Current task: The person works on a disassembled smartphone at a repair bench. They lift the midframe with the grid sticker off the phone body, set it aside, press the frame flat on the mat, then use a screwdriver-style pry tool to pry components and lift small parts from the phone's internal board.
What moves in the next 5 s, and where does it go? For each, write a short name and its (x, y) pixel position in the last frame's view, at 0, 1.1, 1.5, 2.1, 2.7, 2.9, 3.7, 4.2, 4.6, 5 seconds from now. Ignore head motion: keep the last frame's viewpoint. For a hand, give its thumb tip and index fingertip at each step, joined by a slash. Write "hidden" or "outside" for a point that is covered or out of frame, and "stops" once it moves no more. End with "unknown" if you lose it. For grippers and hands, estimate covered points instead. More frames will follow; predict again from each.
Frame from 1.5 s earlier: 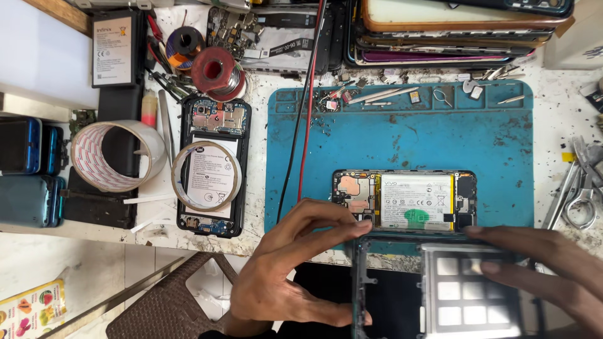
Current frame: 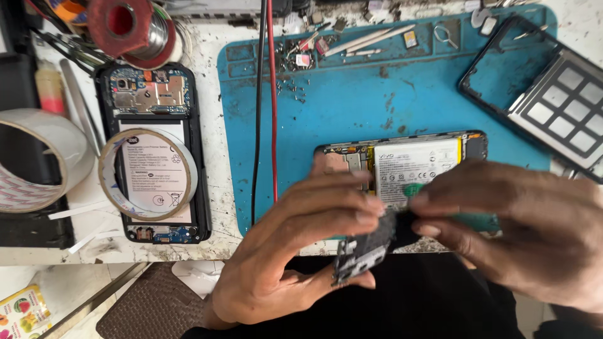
motherboard cover with black graphite film: (382, 240) (384, 181) (385, 179) (369, 163) (367, 168) (363, 166) (356, 165) (360, 163) stops
left hand: (379, 282)/(372, 218) (357, 235)/(337, 148) (363, 233)/(339, 148) (341, 235)/(264, 142) (339, 241)/(262, 147) (338, 238)/(256, 145) (332, 240)/(254, 150) (335, 236)/(265, 154) (336, 233)/(265, 151) (337, 238)/(269, 155)
right hand: (422, 224)/(428, 196) (387, 180)/(383, 141) (395, 182)/(394, 143) (422, 270)/(415, 257) (414, 249)/(408, 237) (419, 237)/(409, 232) (426, 242)/(400, 236) (408, 234)/(396, 186) (414, 244)/(422, 183) (417, 236)/(423, 181)

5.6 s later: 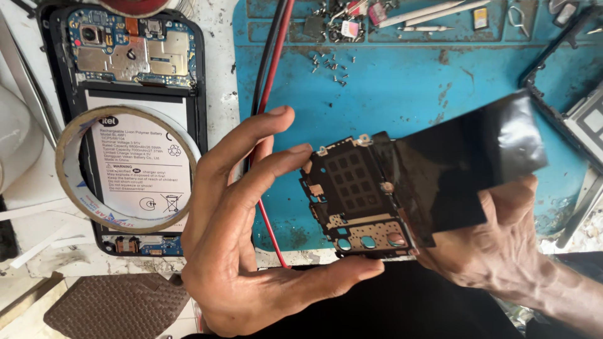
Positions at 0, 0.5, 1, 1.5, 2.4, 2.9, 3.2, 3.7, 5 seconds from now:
motherboard cover with black graphite film: (416, 186) (399, 176) (389, 174) (392, 179) (427, 195) (455, 207) (335, 187) (384, 204) (422, 204)
left hand: (377, 261)/(296, 159) (369, 252)/(292, 149) (370, 254)/(285, 156) (368, 251)/(283, 156) (395, 254)/(379, 171) (402, 272)/(380, 171) (313, 293)/(225, 168) (330, 308)/(241, 190) (387, 254)/(375, 177)
right hand: (412, 237)/(417, 195) (398, 236)/(417, 210) (410, 232)/(417, 211) (428, 222)/(436, 189) (424, 240)/(435, 178) (441, 254)/(461, 158) (453, 202)/(436, 172) (450, 206)/(429, 177) (418, 255)/(428, 193)

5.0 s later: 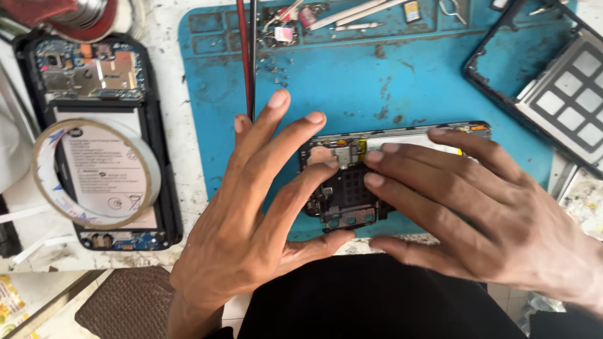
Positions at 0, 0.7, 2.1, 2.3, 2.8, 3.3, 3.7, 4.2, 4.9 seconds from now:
motherboard cover with black graphite film: (381, 191) (369, 180) (369, 172) (372, 174) (373, 170) (363, 176) (364, 176) (355, 169) (355, 169)
left hand: (353, 243)/(330, 167) (337, 237)/(318, 148) (327, 249)/(324, 199) (329, 255)/(325, 198) (347, 268)/(339, 209) (347, 265)/(335, 201) (362, 264)/(339, 191) (354, 254)/(325, 191) (327, 275)/(303, 184)
right hand: (384, 243)/(380, 180) (377, 222)/(358, 161) (384, 210)/(374, 191) (384, 207)/(378, 189) (385, 209)/(372, 193) (396, 222)/(377, 194) (404, 226)/(382, 193) (464, 179)/(450, 139) (536, 165)/outside

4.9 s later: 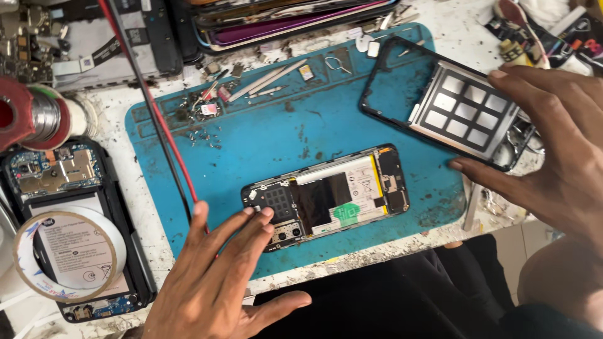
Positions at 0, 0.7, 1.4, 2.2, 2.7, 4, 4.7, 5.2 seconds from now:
black phone midframe with grid sticker: (449, 104) (432, 133) (362, 192) (365, 191) (355, 193) (356, 203) (359, 205) (358, 211)
left hand: (301, 303)/(261, 225) (278, 269)/(232, 216) (289, 281)/(219, 207) (301, 266)/(251, 189) (297, 263)/(253, 189) (299, 269)/(262, 195) (298, 263)/(261, 187) (298, 270)/(260, 190)
right hand: (462, 167)/(501, 80) (459, 195)/(485, 104) (399, 231)/(386, 150) (402, 227)/(379, 159) (403, 230)/(380, 162) (409, 241)/(383, 156) (409, 244)/(387, 160) (443, 242)/(416, 146)

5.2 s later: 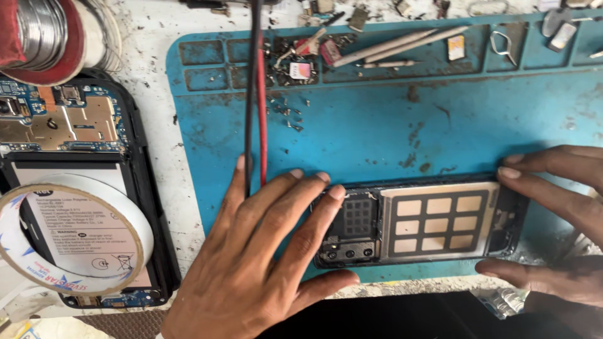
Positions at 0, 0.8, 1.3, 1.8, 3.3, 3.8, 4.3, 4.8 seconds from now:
black phone midframe with grid sticker: (421, 224) (403, 217) (401, 217) (396, 213) (414, 213) (411, 209) stops
left hand: (357, 288)/(334, 191) (338, 271)/(320, 187) (335, 269)/(320, 190) (374, 285)/(349, 191) (348, 277)/(335, 197) (346, 280)/(327, 198) (345, 285)/(327, 194) (340, 277)/(319, 190)
right hand: (490, 267)/(507, 164) (494, 257)/(516, 171) (490, 258)/(514, 179) (491, 258)/(524, 179) (485, 247)/(507, 167) (487, 247)/(504, 164) (484, 245)/(509, 164) (487, 238)/(515, 155)

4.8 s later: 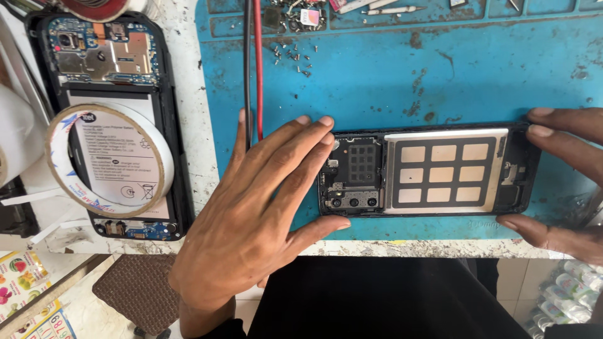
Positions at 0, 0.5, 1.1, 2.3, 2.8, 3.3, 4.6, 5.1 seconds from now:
black phone midframe with grid sticker: (426, 172) (419, 176) (409, 173) (392, 177) (399, 176) (420, 175) (426, 183) (489, 269)
motherboard cover with black graphite film: (367, 170) (367, 170) (367, 170) (367, 170) (367, 170) (367, 170) (375, 185) hidden
opened Vivo phone body with white battery: (426, 172) (426, 172) (426, 172) (426, 172) (426, 172) (426, 172) (429, 188) (495, 286)
left hand: (347, 234)/(328, 139) (380, 244)/(360, 135) (442, 223)/(457, 147) (404, 240)/(463, 184) (420, 232)/(468, 177) (435, 244)/(459, 151) (358, 253)/(341, 140) (484, 337)/(491, 319)
right hand: (509, 221)/(536, 126) (512, 227)/(526, 125) (493, 229)/(521, 134) (506, 247)/(503, 201) (499, 225)/(521, 154) (453, 230)/(477, 148) (415, 231)/(423, 191) (459, 246)/(487, 206)

